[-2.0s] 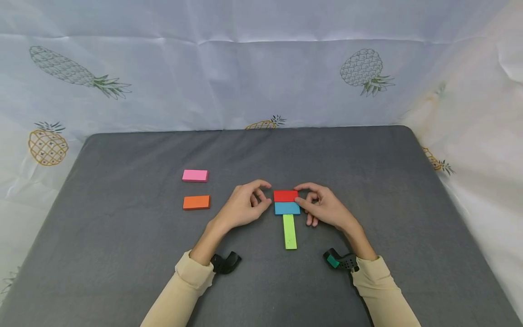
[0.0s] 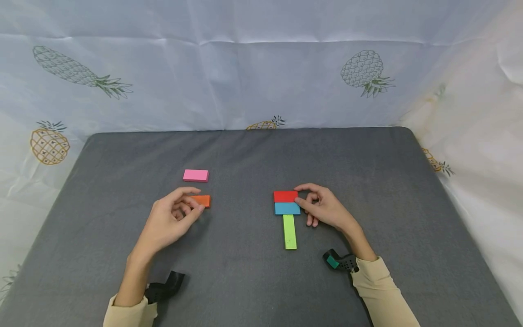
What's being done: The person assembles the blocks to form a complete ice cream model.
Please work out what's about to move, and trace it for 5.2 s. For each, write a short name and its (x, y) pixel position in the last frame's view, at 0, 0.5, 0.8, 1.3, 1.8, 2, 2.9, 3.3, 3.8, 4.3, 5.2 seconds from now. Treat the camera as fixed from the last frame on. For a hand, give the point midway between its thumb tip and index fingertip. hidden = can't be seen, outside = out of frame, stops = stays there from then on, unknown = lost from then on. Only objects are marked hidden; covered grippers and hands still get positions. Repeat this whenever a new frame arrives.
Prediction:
orange block: (199, 201) (199, 201) (199, 201) (199, 201) (199, 201) (199, 201) (197, 202) (197, 201) (197, 201) (197, 201) (210, 194)
left hand: (200, 204) (182, 202) (181, 202) (183, 204) (186, 205) (188, 205) (190, 207) (190, 207) (190, 208) (190, 208) (203, 201)

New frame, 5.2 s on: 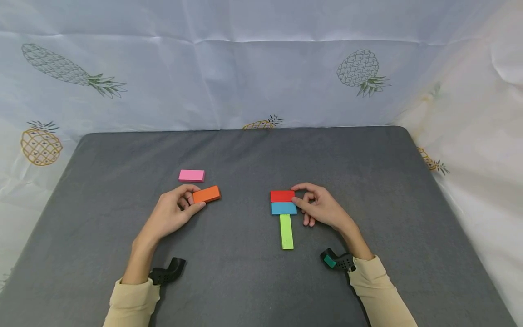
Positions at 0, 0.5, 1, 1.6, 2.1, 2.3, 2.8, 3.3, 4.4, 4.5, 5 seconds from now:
orange block: (206, 194) (225, 190) (238, 187) (244, 185) (252, 184) (255, 185) (258, 184) (261, 184) (266, 186) stops
left hand: (199, 202) (217, 197) (232, 192) (239, 190) (247, 189) (249, 189) (254, 188) (256, 188) (263, 189) stops

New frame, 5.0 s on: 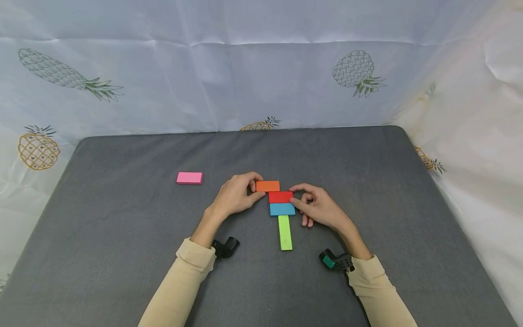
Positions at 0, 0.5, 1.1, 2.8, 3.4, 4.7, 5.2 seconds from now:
orange block: (268, 186) (271, 186) (272, 186) (278, 186) stops
right hand: (289, 198) (289, 198) (289, 198) (291, 196) (291, 198) (291, 193) (290, 186)

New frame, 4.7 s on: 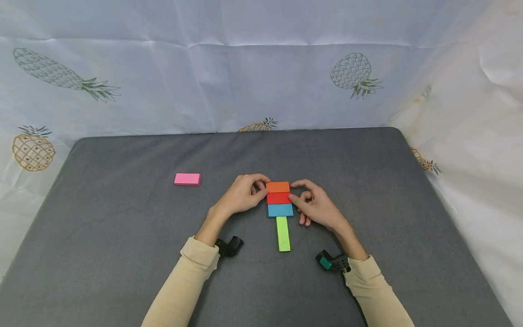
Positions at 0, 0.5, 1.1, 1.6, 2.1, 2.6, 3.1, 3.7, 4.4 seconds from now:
left hand: (269, 188) (268, 188) (260, 184) (220, 170) (196, 170) (181, 178) (175, 180) stops

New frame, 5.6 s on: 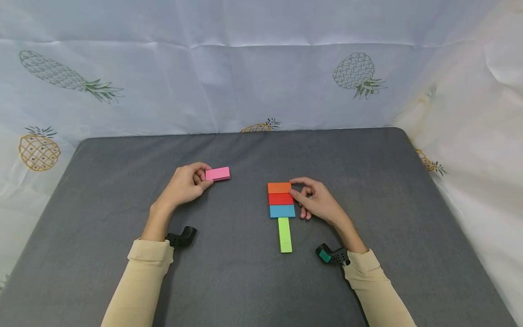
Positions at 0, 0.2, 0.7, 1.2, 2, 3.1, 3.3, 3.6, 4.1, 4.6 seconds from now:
pink block: (217, 174) (224, 173) (238, 173) (247, 175) (257, 177) (267, 177) stops
left hand: (209, 178) (215, 178) (231, 177) (240, 178) (250, 180) (260, 180) stops

